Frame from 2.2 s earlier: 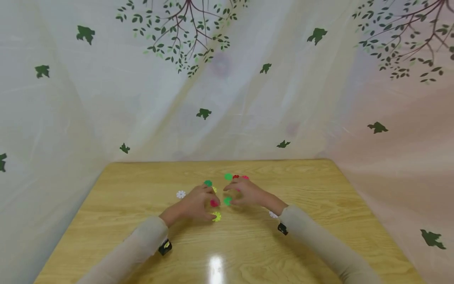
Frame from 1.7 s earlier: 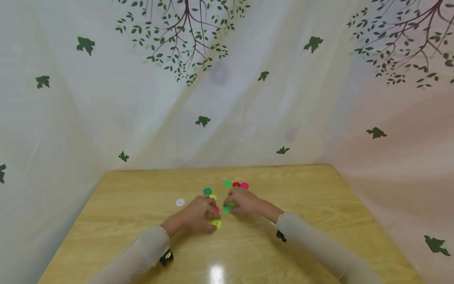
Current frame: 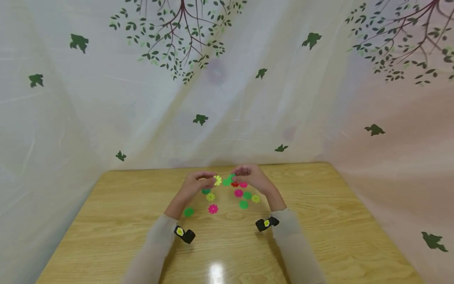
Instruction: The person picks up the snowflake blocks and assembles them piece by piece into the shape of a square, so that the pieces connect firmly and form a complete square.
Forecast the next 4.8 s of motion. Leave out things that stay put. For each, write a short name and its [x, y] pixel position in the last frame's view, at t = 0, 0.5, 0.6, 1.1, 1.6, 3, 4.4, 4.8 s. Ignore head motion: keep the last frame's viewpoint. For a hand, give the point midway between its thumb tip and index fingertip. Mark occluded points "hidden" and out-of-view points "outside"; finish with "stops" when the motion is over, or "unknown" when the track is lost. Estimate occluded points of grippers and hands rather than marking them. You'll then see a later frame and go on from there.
yellow snowflake block: [218, 181] [221, 174] [221, 174] [223, 176] [221, 176] [213, 171] [209, 173] [212, 175]
light green snowflake block: [231, 177] [229, 171] [228, 172] [227, 173] [225, 174] [219, 168] [215, 169] [217, 172]
pink snowflake block: [213, 209] [213, 209] [213, 209] [213, 209] [213, 209] [213, 209] [223, 193] [229, 171]
left hand: [217, 177] [219, 173] [220, 173] [221, 173] [219, 173] [212, 169] [209, 170] [211, 172]
right hand: [232, 177] [230, 171] [230, 171] [229, 172] [227, 172] [224, 183] [223, 193] [230, 169]

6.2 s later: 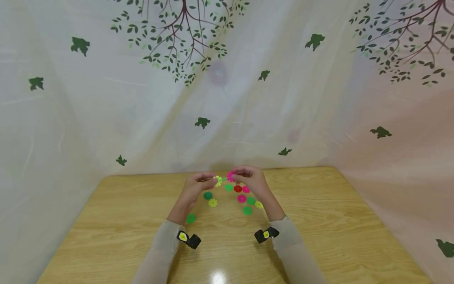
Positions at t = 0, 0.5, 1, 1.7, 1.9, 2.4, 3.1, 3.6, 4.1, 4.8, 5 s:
yellow snowflake block: [219, 181] [219, 180] [214, 180] [206, 180] [206, 183] [202, 179] [204, 179] [205, 180] stops
pink snowflake block: [231, 177] [230, 176] [227, 178] [220, 175] [217, 174] [214, 173] [217, 177] [219, 178] stops
light green snowflake block: [247, 211] [247, 211] [247, 211] [247, 211] [247, 211] [246, 209] [235, 182] [230, 177] stops
right hand: [232, 174] [232, 173] [229, 174] [232, 187] [241, 202] [246, 211] [235, 182] [231, 175] stops

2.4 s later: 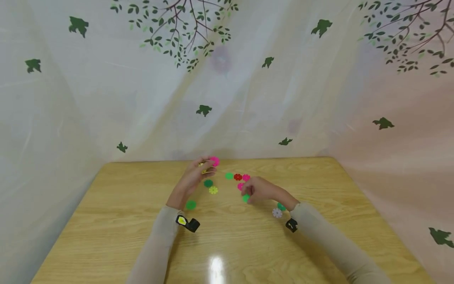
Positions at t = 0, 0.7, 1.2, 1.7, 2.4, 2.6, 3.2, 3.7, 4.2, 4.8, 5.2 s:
pink snowflake block: [215, 162] [219, 166] [221, 167] [222, 168] [223, 167] [223, 167] [217, 165] [214, 166] stops
light green snowflake block: [246, 198] [236, 172] [231, 166] [230, 167] [231, 167] [231, 167] [225, 164] [221, 163] stops
white snowflake block: [277, 213] [277, 213] [277, 213] [277, 213] [277, 213] [277, 213] [277, 213] [277, 213] [269, 204] [258, 196] [243, 171]
left hand: [215, 161] [222, 166] [222, 167] [225, 168] [227, 170] [227, 169] [221, 166] [217, 165] stops
right hand: [246, 200] [236, 172] [232, 165] [231, 166] [232, 167] [231, 168] [249, 181] [278, 209] [270, 204] [261, 194] [245, 171]

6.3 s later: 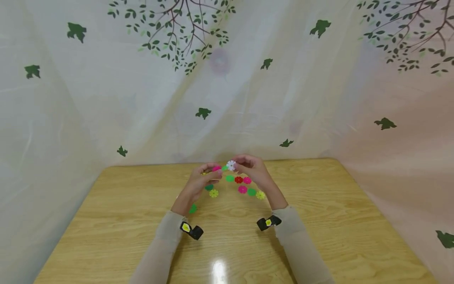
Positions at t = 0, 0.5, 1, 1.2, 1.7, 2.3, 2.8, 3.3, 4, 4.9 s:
yellow snowflake block: [204, 174] hidden hidden hidden hidden [210, 192] [209, 191] [207, 190] stops
pink snowflake block: [216, 169] [218, 170] [219, 170] [218, 170] [220, 169] [220, 180] [218, 178] [214, 175] [214, 176] [211, 175]
white snowflake block: [231, 165] [231, 164] [230, 163] [230, 165] [232, 164] [227, 167] [223, 165] [219, 162] [218, 161] [214, 161]
dark green snowflake block: [284, 208] [284, 208] [284, 208] [284, 208] [284, 208] [284, 208] [284, 208] [284, 208] [282, 207] [277, 201]
left hand: [221, 169] [223, 169] [224, 169] [224, 170] [226, 168] [226, 168] [222, 166] [219, 163] [217, 162] [215, 161]
right hand: [234, 163] [233, 163] [233, 162] [233, 163] [235, 161] [229, 163] [235, 165] [253, 186] [281, 207] [278, 202]

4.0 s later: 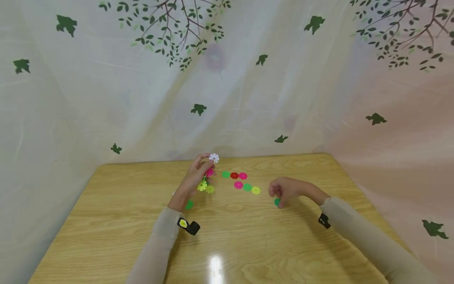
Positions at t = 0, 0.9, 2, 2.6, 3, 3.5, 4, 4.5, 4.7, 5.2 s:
yellow snowflake block: [202, 185] [200, 185] [203, 187] [206, 189] [211, 191] [216, 192] stops
light green snowflake block: [206, 179] [203, 178] [205, 180] [208, 181] [212, 183] [216, 184] stops
pink snowflake block: [210, 172] [207, 172] [209, 174] [211, 175] [213, 176] [216, 177] stops
dark green snowflake block: [277, 202] [273, 196] [253, 176] [223, 161] stops
right hand: [277, 202] [273, 197] [252, 176] [226, 161] stops

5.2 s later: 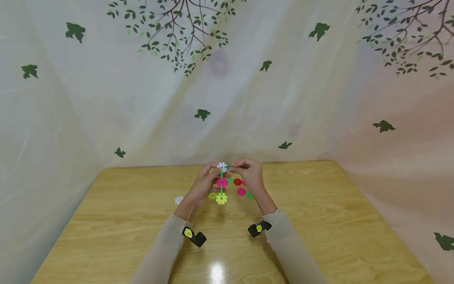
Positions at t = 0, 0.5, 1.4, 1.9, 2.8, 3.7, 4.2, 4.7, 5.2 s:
yellow snowflake block: [221, 198] [216, 198] [214, 198] [210, 194] [210, 194] [213, 198] stops
light green snowflake block: [221, 190] [217, 190] [216, 190] [210, 186] [210, 186] [213, 190] stops
pink snowflake block: [222, 182] [218, 182] [217, 183] [211, 179] [210, 179] [214, 183] stops
white snowflake block: [222, 166] [219, 166] [217, 167] [209, 162] [209, 162] [214, 166] stops
dark green snowflake block: [229, 166] [225, 167] [227, 168] [219, 163] [218, 164] [222, 168] stops
yellow snowflake block: [259, 197] [259, 197] [259, 197] [259, 197] [259, 192] [232, 166] stops
right hand: [231, 166] [227, 167] [228, 167] [253, 187] [259, 192] [233, 164] stops

